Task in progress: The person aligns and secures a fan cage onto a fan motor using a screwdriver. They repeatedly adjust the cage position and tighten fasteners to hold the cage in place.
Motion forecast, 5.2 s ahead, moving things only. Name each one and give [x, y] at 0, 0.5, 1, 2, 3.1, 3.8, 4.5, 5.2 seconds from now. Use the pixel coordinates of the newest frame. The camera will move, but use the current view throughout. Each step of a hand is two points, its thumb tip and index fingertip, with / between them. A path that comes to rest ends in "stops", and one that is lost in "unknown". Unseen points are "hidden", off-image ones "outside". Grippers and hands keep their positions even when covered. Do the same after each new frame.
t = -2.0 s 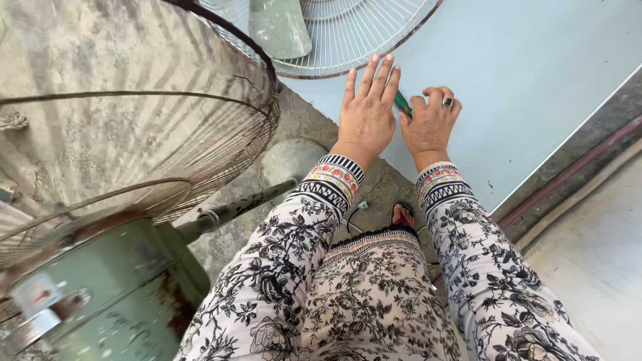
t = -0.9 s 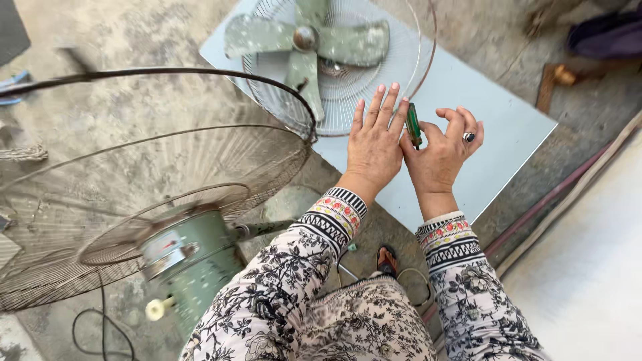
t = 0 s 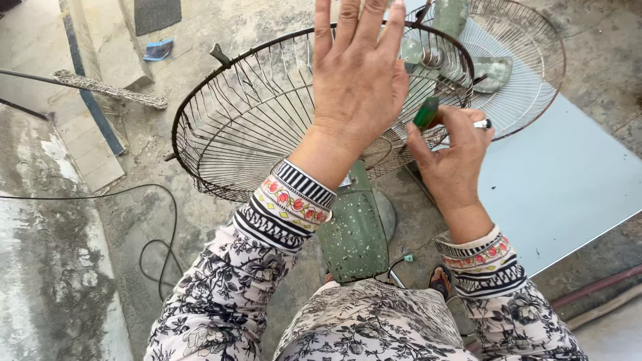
green-handled screwdriver: [423, 116] [405, 137] [417, 134] [416, 130] [414, 125] [412, 128] [415, 131] [417, 131]
dark rusty wire fan cage: [316, 115] [330, 102] [336, 104] stops
left hand: [397, 63]/[395, 4] [411, 49]/outside [415, 74]/outside [405, 78]/outside [403, 78]/outside [400, 76]/outside [402, 78]/outside [402, 79]/outside
right hand: [408, 131]/[428, 119] [397, 140]/[414, 127] [411, 135]/[439, 111] [407, 129]/[437, 102] [411, 123]/[428, 102] [415, 127]/[428, 104] [420, 127]/[429, 117] [423, 132]/[429, 118]

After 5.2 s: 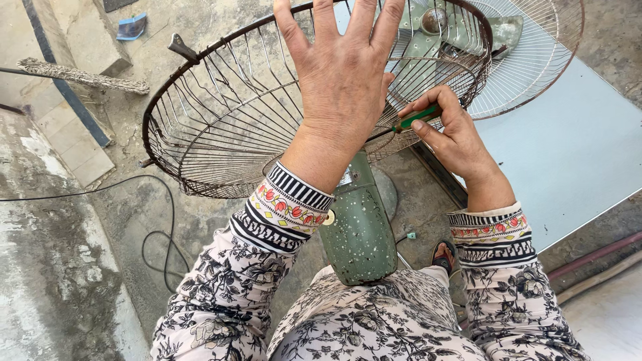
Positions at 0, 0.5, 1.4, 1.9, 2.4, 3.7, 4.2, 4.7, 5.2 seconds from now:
right hand: [411, 124]/[418, 109] [402, 126]/[410, 112] [412, 129]/[417, 116] [404, 125]/[418, 112] [404, 119]/[420, 109] [399, 123]/[413, 110] [405, 113]/[413, 109] [399, 126]/[420, 119] [396, 126]/[416, 118]

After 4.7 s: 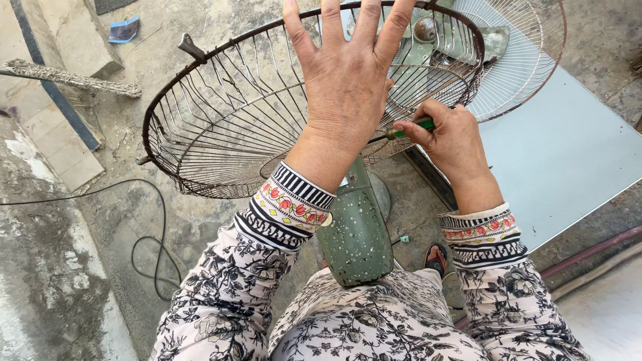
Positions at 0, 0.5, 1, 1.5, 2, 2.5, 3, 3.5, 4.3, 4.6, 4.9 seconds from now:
right hand: [397, 130]/[417, 124] [395, 130]/[413, 123] [397, 127]/[412, 118] [393, 131]/[408, 120] [401, 128]/[414, 120] [405, 126]/[414, 118] [404, 125]/[413, 120] [398, 129]/[416, 126] [397, 127]/[405, 106] [392, 134]/[410, 122] [389, 135]/[403, 100]

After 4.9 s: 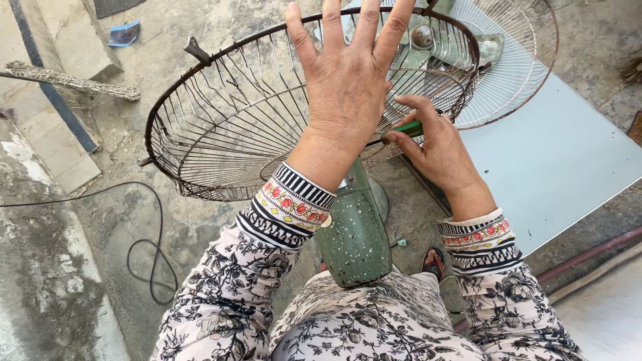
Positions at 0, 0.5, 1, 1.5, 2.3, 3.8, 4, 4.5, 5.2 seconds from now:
green-handled screwdriver: [398, 132] [402, 135] [457, 135] [532, 134] [525, 149] [532, 140] [534, 143] [501, 149] [413, 138]
dark rusty wire fan cage: [311, 105] [314, 105] [311, 103] [289, 109] [226, 115] stops
left hand: [386, 71]/outside [381, 68]/outside [389, 71]/outside [450, 118]/[479, 38] [512, 159]/[543, 112] [495, 147]/[489, 153] [506, 143]/[499, 148] [481, 147]/[472, 149] [341, 151]/[336, 158]
right hand: [387, 137]/[401, 102] [382, 138]/[412, 88] [453, 114]/[458, 112] [552, 138]/[553, 142] [520, 166]/[532, 160] [528, 144]/[536, 139] [526, 147]/[537, 141] [494, 148]/[506, 148] [404, 144]/[419, 138]

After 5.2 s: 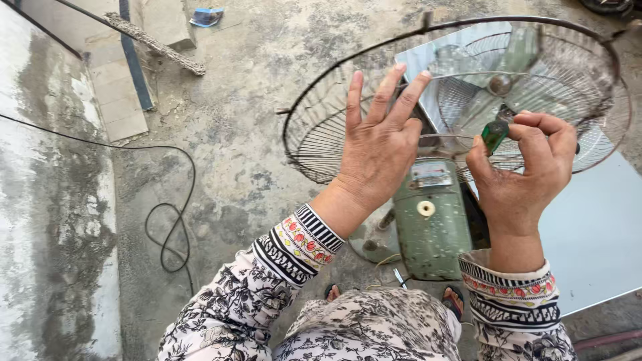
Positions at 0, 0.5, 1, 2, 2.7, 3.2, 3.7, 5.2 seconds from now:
green-handled screwdriver: [493, 136] [463, 140] [414, 131] [328, 142] [294, 139] [323, 164] hidden hidden
dark rusty wire fan cage: [446, 110] [436, 98] [413, 90] [350, 82] [340, 60] [305, 39] [289, 39] [270, 23]
left hand: [412, 133]/[404, 139] [383, 131]/[375, 133] [372, 121]/[365, 118] [318, 116]/[315, 116] [292, 105]/[305, 103] [284, 80]/[294, 18] [270, 90]/outside [260, 75]/outside
right hand: [480, 142]/[501, 136] [454, 141]/[474, 135] [408, 129]/[424, 127] [331, 132]/[331, 125] [314, 120]/[312, 112] [338, 144]/[341, 142] [358, 150]/[361, 149] [351, 153]/[354, 151]

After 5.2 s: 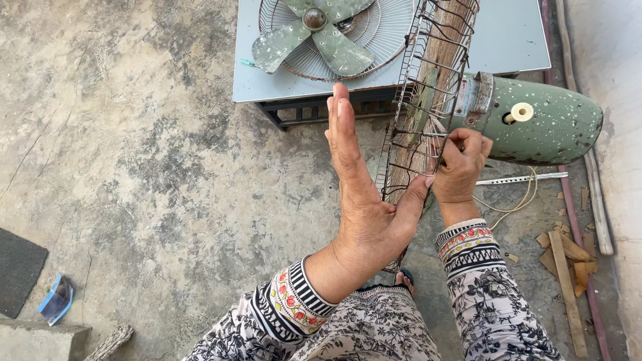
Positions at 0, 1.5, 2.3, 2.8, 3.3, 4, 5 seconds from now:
dark rusty wire fan cage: [426, 110] [428, 122] [430, 125] [430, 127] [424, 127] [431, 128] [424, 123]
left hand: [421, 172]/[342, 110] [421, 147]/[425, 127] [425, 147]/[430, 131] [422, 148]/[430, 132] [418, 145]/[424, 144] [424, 144]/[427, 129] [420, 150]/[429, 132]
right hand: [432, 150]/[436, 144] [442, 142]/[446, 138] [439, 142]/[447, 136] [445, 138]/[446, 135] [445, 140]/[446, 133] [445, 139]/[451, 135] [442, 136]/[451, 136]

